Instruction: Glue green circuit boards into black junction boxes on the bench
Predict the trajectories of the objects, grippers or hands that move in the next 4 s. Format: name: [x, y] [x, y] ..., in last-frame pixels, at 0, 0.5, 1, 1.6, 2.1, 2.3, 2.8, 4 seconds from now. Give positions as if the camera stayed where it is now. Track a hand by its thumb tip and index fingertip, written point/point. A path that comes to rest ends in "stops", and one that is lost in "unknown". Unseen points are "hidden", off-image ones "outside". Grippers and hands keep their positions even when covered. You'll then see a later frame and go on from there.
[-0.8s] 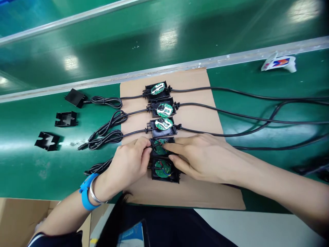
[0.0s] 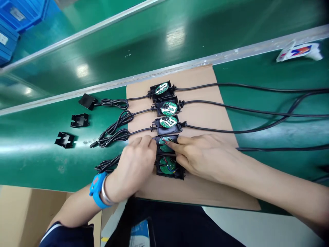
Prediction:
left hand: [148, 149]/[154, 146] [154, 152]/[159, 141] [165, 153]/[169, 153] [168, 153]/[176, 145] [165, 159]/[175, 148] [150, 136]/[154, 126] [155, 127]/[151, 128] [148, 131]/[151, 133]
right hand: [177, 149]/[170, 146] [180, 151]/[170, 147] [189, 149]/[189, 154] [190, 144]/[193, 154] [189, 140]/[188, 143] [186, 128]/[185, 124] [200, 129]/[180, 129] [179, 134]/[171, 132]

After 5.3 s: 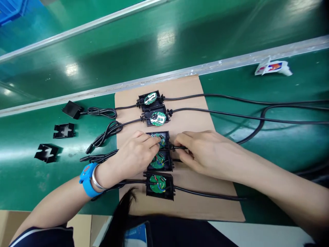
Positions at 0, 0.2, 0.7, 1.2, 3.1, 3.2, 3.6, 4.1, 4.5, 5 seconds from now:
black junction box with circuit board and cables: [157, 117] [157, 117] [157, 117] [157, 117] [155, 114] [156, 116] [153, 117] [153, 120] [153, 121] [153, 123]
left hand: [154, 149]/[159, 147] [154, 151]/[159, 147] [155, 152]/[159, 147] [153, 153]/[159, 152] [139, 121]/[137, 126] [142, 122]/[139, 125] [142, 121]/[140, 121] [140, 123]/[139, 128] [141, 119]/[139, 130] [139, 123]/[136, 135]
right hand: [181, 146]/[180, 148] [176, 142]/[176, 145] stops

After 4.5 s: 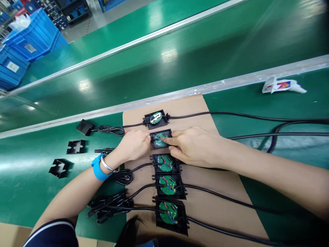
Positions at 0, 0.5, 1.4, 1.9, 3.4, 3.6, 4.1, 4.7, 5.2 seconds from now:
black junction box with circuit board and cables: [156, 119] [156, 119] [156, 119] [156, 119] [154, 118] [154, 120] [155, 121] [152, 120] [155, 128]
left hand: [149, 136]/[147, 147] [147, 140]/[145, 152] [149, 149]/[157, 141] [158, 149]/[162, 150] [142, 128]/[143, 123] [138, 125]/[138, 126] [142, 124]/[142, 128] [141, 126]/[142, 129] [143, 128]/[144, 129]
right hand: [171, 145]/[166, 144] [170, 147]/[168, 147] [174, 149]/[168, 146] [177, 141]/[179, 145] [172, 118]/[171, 116] [174, 116]/[169, 113] [170, 113]/[163, 117] [162, 120]/[156, 122] [165, 131]/[160, 135]

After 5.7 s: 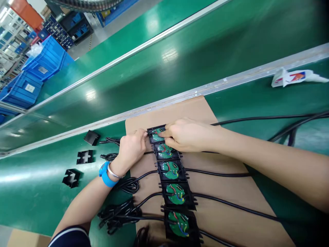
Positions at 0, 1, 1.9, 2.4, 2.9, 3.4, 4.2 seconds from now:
black junction box with circuit board and cables: [158, 134] [158, 135] [160, 133] [161, 132] [160, 132] [159, 121] [149, 138]
left hand: [143, 134]/[144, 136] [147, 145]/[152, 134] [156, 142]/[161, 140] [155, 141]/[163, 134] [156, 141]/[163, 130] [145, 132]/[157, 124] [144, 137]/[145, 137]
right hand: [167, 138]/[164, 140] [166, 138]/[165, 140] [172, 130]/[175, 132] [173, 129]/[175, 132] [169, 129]/[169, 131] [163, 121]/[166, 124] [153, 145]/[152, 138]

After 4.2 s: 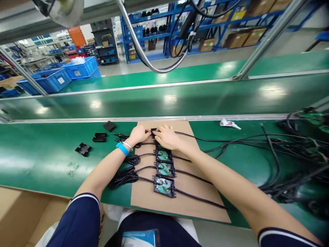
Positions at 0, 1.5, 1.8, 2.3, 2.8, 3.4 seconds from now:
bundle of wired junction boxes: hidden [162, 139] [160, 140] [134, 105] [138, 104] [88, 127]
notched black plastic cover: [100, 137] [100, 137] [100, 137] [100, 137] [100, 137] [98, 144]
notched black plastic cover: [83, 150] [83, 150] [83, 150] [83, 150] [83, 150] [99, 157]
left hand: [150, 133]/[150, 134] [131, 147]/[133, 133] [130, 144]/[131, 135] [107, 108]/[106, 104] [110, 116]/[110, 110] [110, 159]/[100, 143]
right hand: [156, 137]/[155, 136] [180, 142]/[176, 134] [193, 159]/[187, 137] [220, 104]/[230, 105] [138, 114]/[138, 113] [111, 129]/[108, 128]

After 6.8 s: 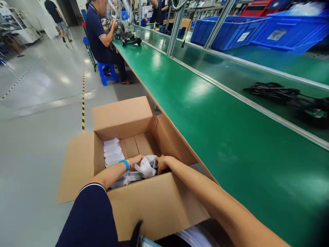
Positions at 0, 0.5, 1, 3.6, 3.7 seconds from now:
white wrapping bag: [147, 167] [147, 162] [153, 127] hidden hidden
left hand: [150, 158]/[151, 161] [148, 151]/[152, 156] [147, 110]/[154, 111] unknown

